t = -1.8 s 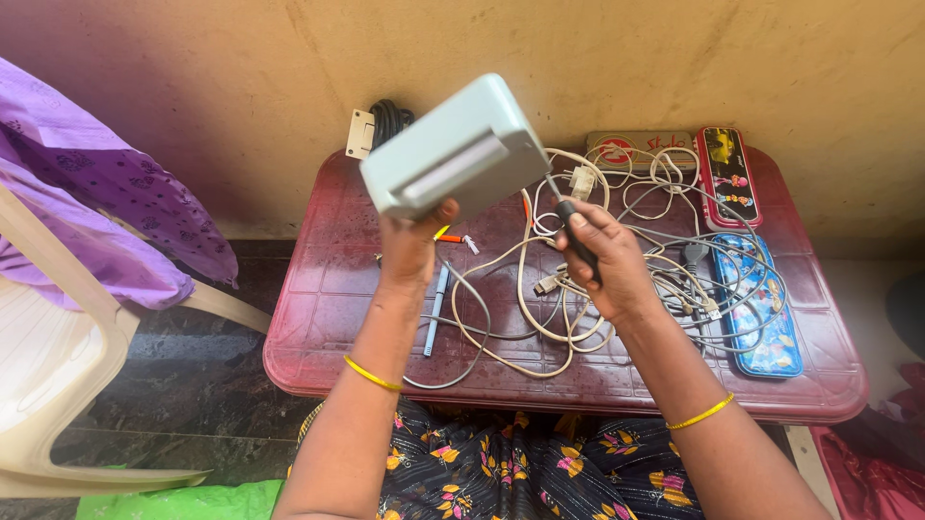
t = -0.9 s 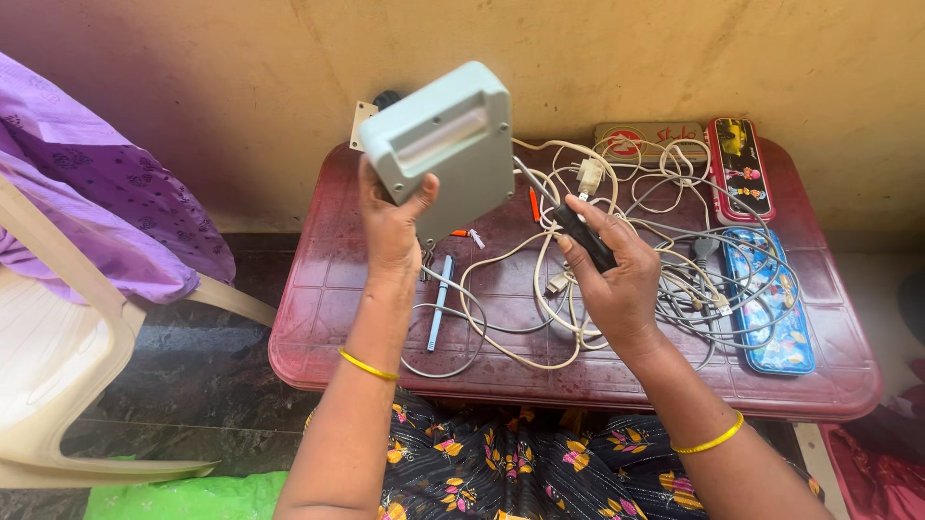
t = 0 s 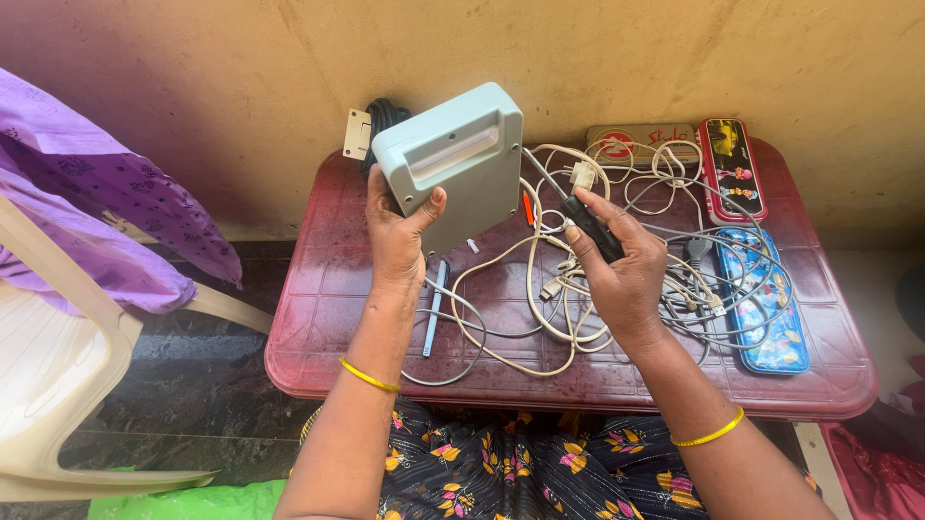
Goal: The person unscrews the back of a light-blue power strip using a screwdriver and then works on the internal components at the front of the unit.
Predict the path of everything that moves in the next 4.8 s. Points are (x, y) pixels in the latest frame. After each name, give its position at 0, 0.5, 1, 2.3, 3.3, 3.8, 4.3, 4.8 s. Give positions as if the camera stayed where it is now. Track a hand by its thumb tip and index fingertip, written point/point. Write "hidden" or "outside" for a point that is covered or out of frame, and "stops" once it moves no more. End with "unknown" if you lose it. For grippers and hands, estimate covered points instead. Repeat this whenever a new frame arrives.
light-blue power strip: (454, 166) (485, 161) (496, 162) (276, 135) (467, 129) (552, 137) (515, 177) (310, 143)
black-handled screwdriver: (575, 211) (580, 208) (579, 206) (477, 293) (660, 171) (639, 206) (554, 262) (584, 215)
tangled bunch of white and grey cables: (658, 248) (658, 248) (658, 248) (658, 248) (658, 248) (658, 248) (658, 248) (572, 264)
left hand: (445, 191)/(410, 158) (478, 208)/(443, 172) (489, 213)/(453, 164) (245, 180)/(267, 153) (440, 182)/(447, 163) (486, 192)/(500, 176) (471, 185)/(492, 177) (267, 167)/(291, 128)
right hand: (565, 229)/(580, 191) (571, 227)/(583, 189) (586, 223)/(578, 189) (459, 320)/(475, 297) (623, 178)/(621, 186) (588, 213)/(609, 186) (572, 228)/(556, 209) (555, 223)/(557, 214)

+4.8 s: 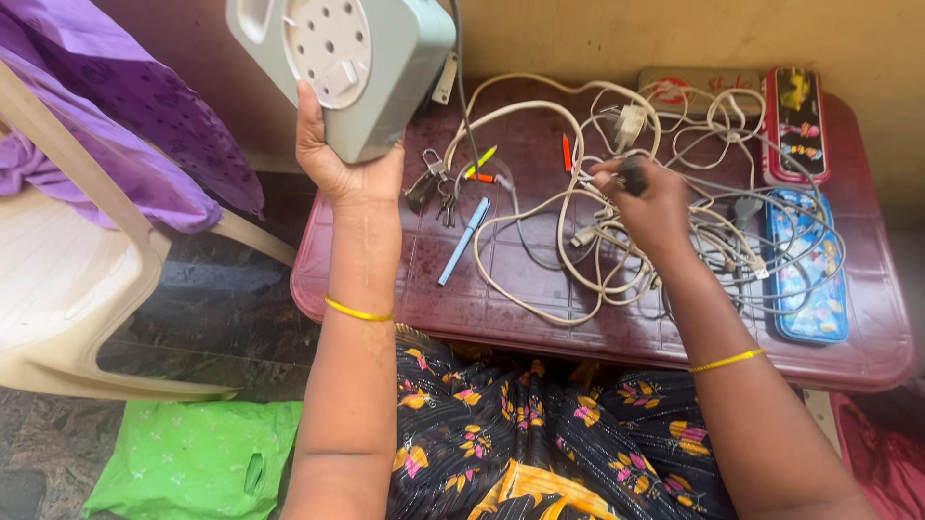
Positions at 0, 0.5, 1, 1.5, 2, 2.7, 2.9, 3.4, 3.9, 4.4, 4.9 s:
light-blue power strip: (347, 65) (333, 68) (318, 72) (315, 58) (342, 66) (336, 59) (337, 61) (367, 64) (350, 63) (299, 66) (409, 77)
black-handled screwdriver: (630, 173) (532, 244) (507, 308) (540, 281) (761, 120) (677, 201) (802, 126) (798, 112) (567, 239) (705, 161) (903, 123)
tangled bunch of white and grey cables: (614, 224) (655, 217) (647, 218) (659, 210) (666, 204) (646, 190) (677, 165) (672, 166) (676, 182) (646, 172) (722, 153)
left hand: (299, 88)/(327, 46) (291, 100)/(317, 56) (281, 105)/(308, 66) (277, 102)/(304, 58) (306, 105)/(329, 67) (302, 108)/(326, 73) (304, 104)/(328, 70) (333, 105)/(355, 67) (318, 103)/(343, 65) (268, 111)/(292, 73) (387, 128)/(379, 90)
right hand: (597, 179)/(600, 170) (522, 258)/(539, 251) (519, 324)/(527, 309) (548, 304)/(542, 290) (724, 121)/(734, 110) (658, 221)/(672, 199) (753, 129)/(761, 133) (743, 118)/(758, 106) (551, 253)/(559, 239) (668, 166)/(672, 164) (865, 133)/(888, 123)

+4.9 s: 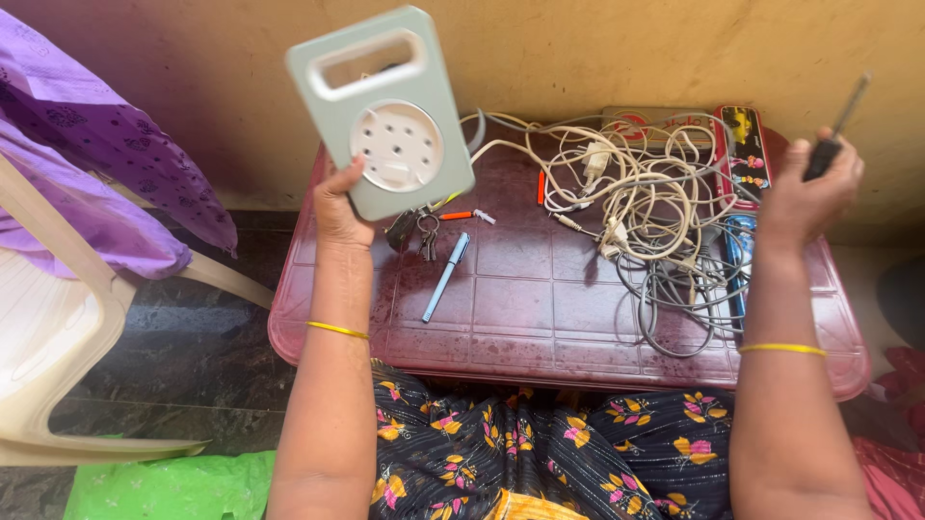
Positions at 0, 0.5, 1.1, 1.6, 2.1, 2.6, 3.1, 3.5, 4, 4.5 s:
light-blue power strip: (382, 116) (445, 134) (509, 156) (452, 122) (524, 152) (529, 158) (457, 121) (445, 119) (454, 122) (455, 122)
black-handled screwdriver: (830, 144) (604, 188) (566, 200) (568, 207) (557, 210) (570, 200) (555, 208) (558, 200) (528, 223) (535, 219)
left hand: (362, 164)/(353, 127) (402, 157)/(408, 128) (464, 173)/(464, 152) (414, 150)/(417, 126) (479, 171)/(474, 145) (484, 170)/(481, 152) (410, 142)/(418, 123) (400, 140)/(406, 119) (412, 141)/(410, 116) (415, 147)/(410, 122)
right hand: (799, 154)/(817, 144) (598, 201)/(611, 171) (574, 225)/(575, 207) (581, 233)/(580, 216) (568, 238)/(566, 221) (578, 222)/(576, 201) (560, 235)/(555, 218) (568, 229)/(563, 208) (538, 249)/(527, 231) (544, 249)/(542, 230)

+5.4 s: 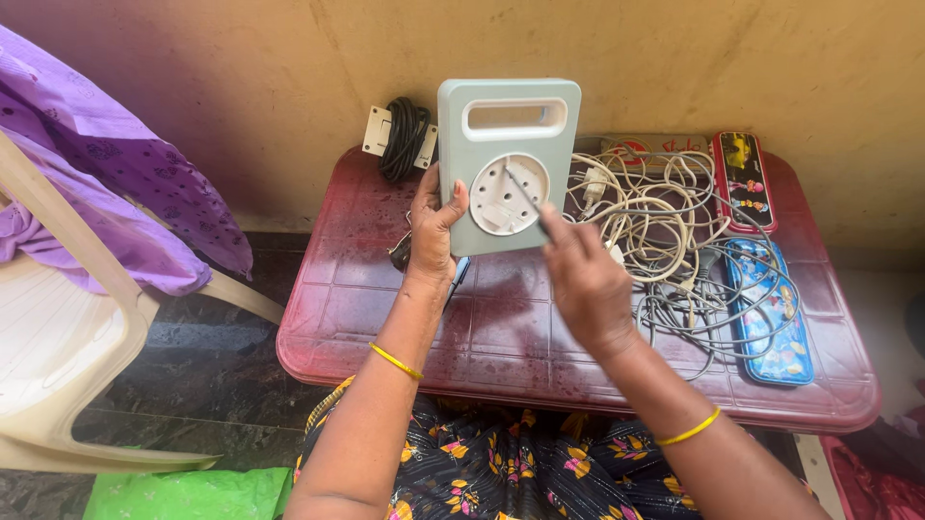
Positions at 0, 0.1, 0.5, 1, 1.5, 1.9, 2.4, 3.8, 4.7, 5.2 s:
light-blue power strip: (507, 166) (507, 166) (404, 128) (537, 193) (575, 199) (574, 182) (541, 186) (491, 199) (497, 195) (502, 189)
black-handled screwdriver: (536, 207) (537, 209) (543, 241) (637, 210) (659, 224) (641, 245) (536, 274) (601, 195) (605, 197) (596, 210)
left hand: (464, 184)/(460, 160) (464, 183)/(460, 160) (359, 161)/(374, 136) (476, 213)/(482, 174) (513, 214)/(520, 177) (530, 214)/(526, 164) (479, 191)/(488, 184) (448, 193)/(444, 184) (473, 205)/(461, 180) (490, 215)/(466, 185)
right hand: (547, 247)/(550, 205) (546, 246)/(552, 203) (541, 262)/(549, 218) (600, 221)/(615, 188) (620, 219)/(638, 196) (585, 229)/(642, 194) (544, 247)/(531, 226) (598, 220)/(601, 198) (606, 215)/(610, 196) (618, 220)/(600, 215)

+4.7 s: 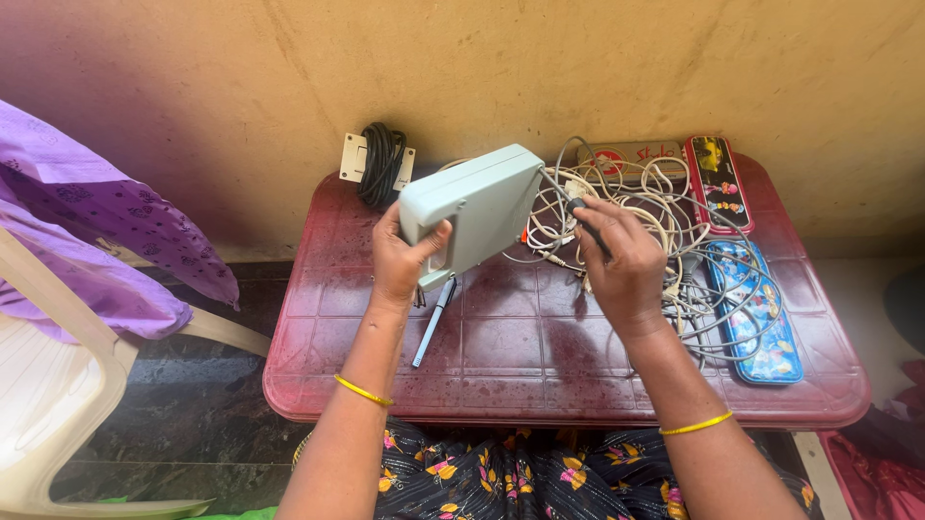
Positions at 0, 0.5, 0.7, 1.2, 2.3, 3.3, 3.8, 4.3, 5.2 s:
light-blue power strip: (473, 212) (476, 207) (470, 204) (469, 210) (468, 207) (517, 190) (506, 199) (470, 199) (497, 223)
black-handled screwdriver: (577, 208) (571, 220) (569, 214) (565, 217) (570, 232) (614, 215) (523, 268) (562, 239) (592, 223)
left hand: (449, 224)/(436, 200) (465, 234)/(440, 205) (455, 221)/(428, 190) (455, 218)/(423, 197) (449, 223)/(421, 193) (466, 283)/(467, 195) (499, 234)/(462, 192) (458, 207)/(416, 176) (482, 233)/(446, 194)
right hand: (579, 226)/(581, 208) (593, 229)/(575, 225) (567, 234)/(575, 203) (565, 235)/(574, 207) (591, 223)/(580, 213) (601, 231)/(620, 200) (516, 289)/(526, 255) (555, 266)/(565, 228) (586, 242)/(594, 204)

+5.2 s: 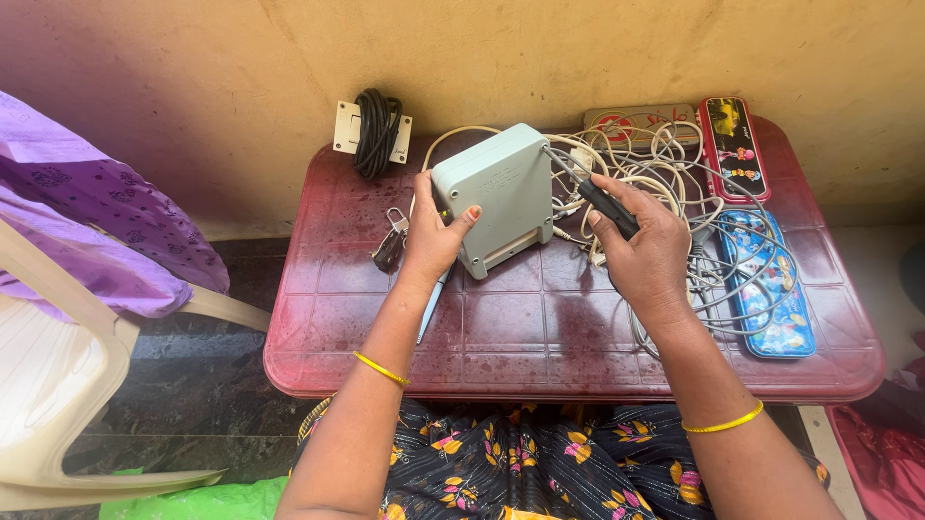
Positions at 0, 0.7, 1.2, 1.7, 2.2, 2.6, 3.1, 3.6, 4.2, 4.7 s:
light-blue power strip: (496, 198) (511, 197) (516, 200) (516, 208) (535, 158) (498, 167) (483, 153) (461, 166) (524, 192) (555, 150)
black-handled screwdriver: (594, 195) (602, 187) (589, 211) (587, 210) (608, 191) (590, 212) (586, 210) (634, 215) (616, 237) (601, 265)
left hand: (481, 209)/(443, 169) (498, 222)/(460, 177) (517, 207)/(490, 153) (523, 217)/(506, 162) (516, 231)/(466, 153) (502, 212)/(459, 157) (468, 199)/(425, 169) (440, 191)/(404, 168) (475, 208)/(430, 137) (528, 229)/(530, 173)
right hand: (588, 216)/(596, 175) (603, 201)/(605, 175) (585, 232)/(588, 188) (580, 223)/(583, 187) (628, 198)/(611, 174) (621, 221)/(589, 192) (587, 224)/(573, 190) (584, 212)/(610, 191) (573, 218)/(595, 191) (637, 184)/(592, 197)

